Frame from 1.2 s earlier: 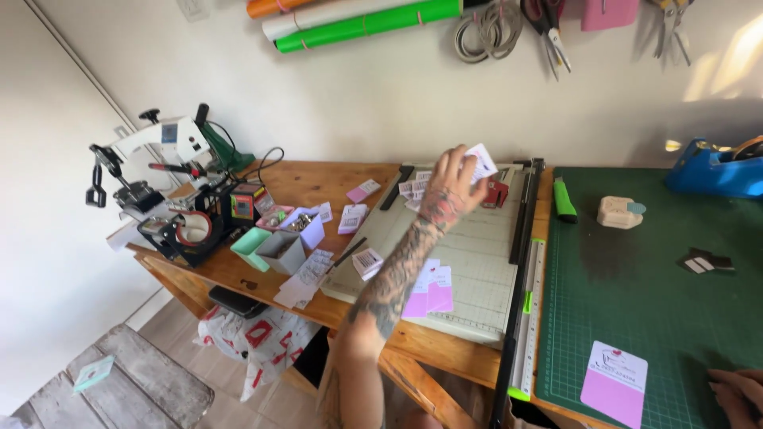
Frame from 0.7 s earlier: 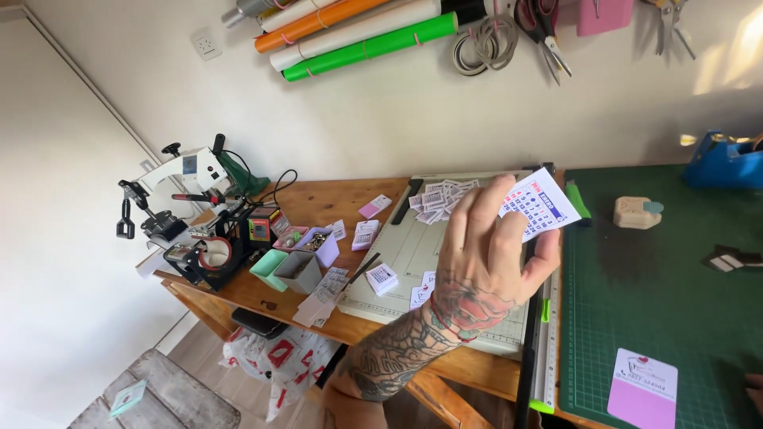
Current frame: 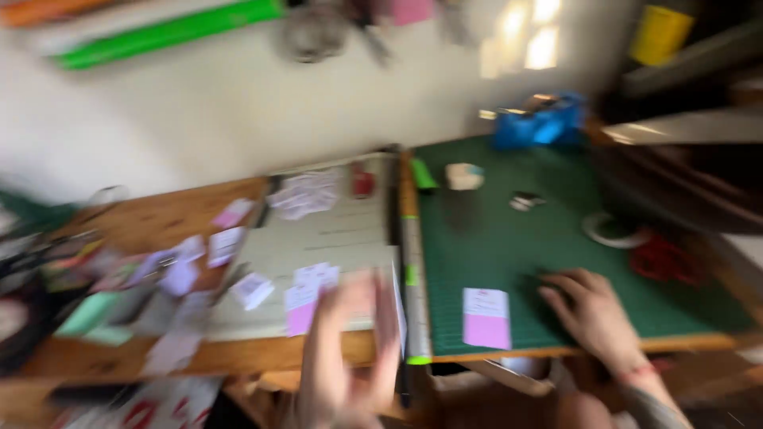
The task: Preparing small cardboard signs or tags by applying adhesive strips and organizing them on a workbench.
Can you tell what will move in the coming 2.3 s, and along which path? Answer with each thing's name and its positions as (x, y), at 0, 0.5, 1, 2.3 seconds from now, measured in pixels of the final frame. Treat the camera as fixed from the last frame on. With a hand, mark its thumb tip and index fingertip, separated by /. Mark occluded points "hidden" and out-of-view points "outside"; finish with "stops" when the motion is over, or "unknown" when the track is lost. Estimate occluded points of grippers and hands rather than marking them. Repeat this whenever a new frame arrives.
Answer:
small calendar pad: (391, 307) outside outside (506, 303)
pink and white tag: (485, 318) (454, 269) (450, 259) (450, 259)
small white adhesive strips: hidden (557, 295) (516, 268) (491, 254)
white tape roll: (615, 229) (615, 229) (615, 229) (588, 322)
left hand: (385, 314)/(378, 287) outside outside (574, 336)/(582, 324)
right hand: (545, 295)/(544, 282) (442, 310)/(448, 294) (499, 309)/(508, 269) (609, 320)/(579, 306)

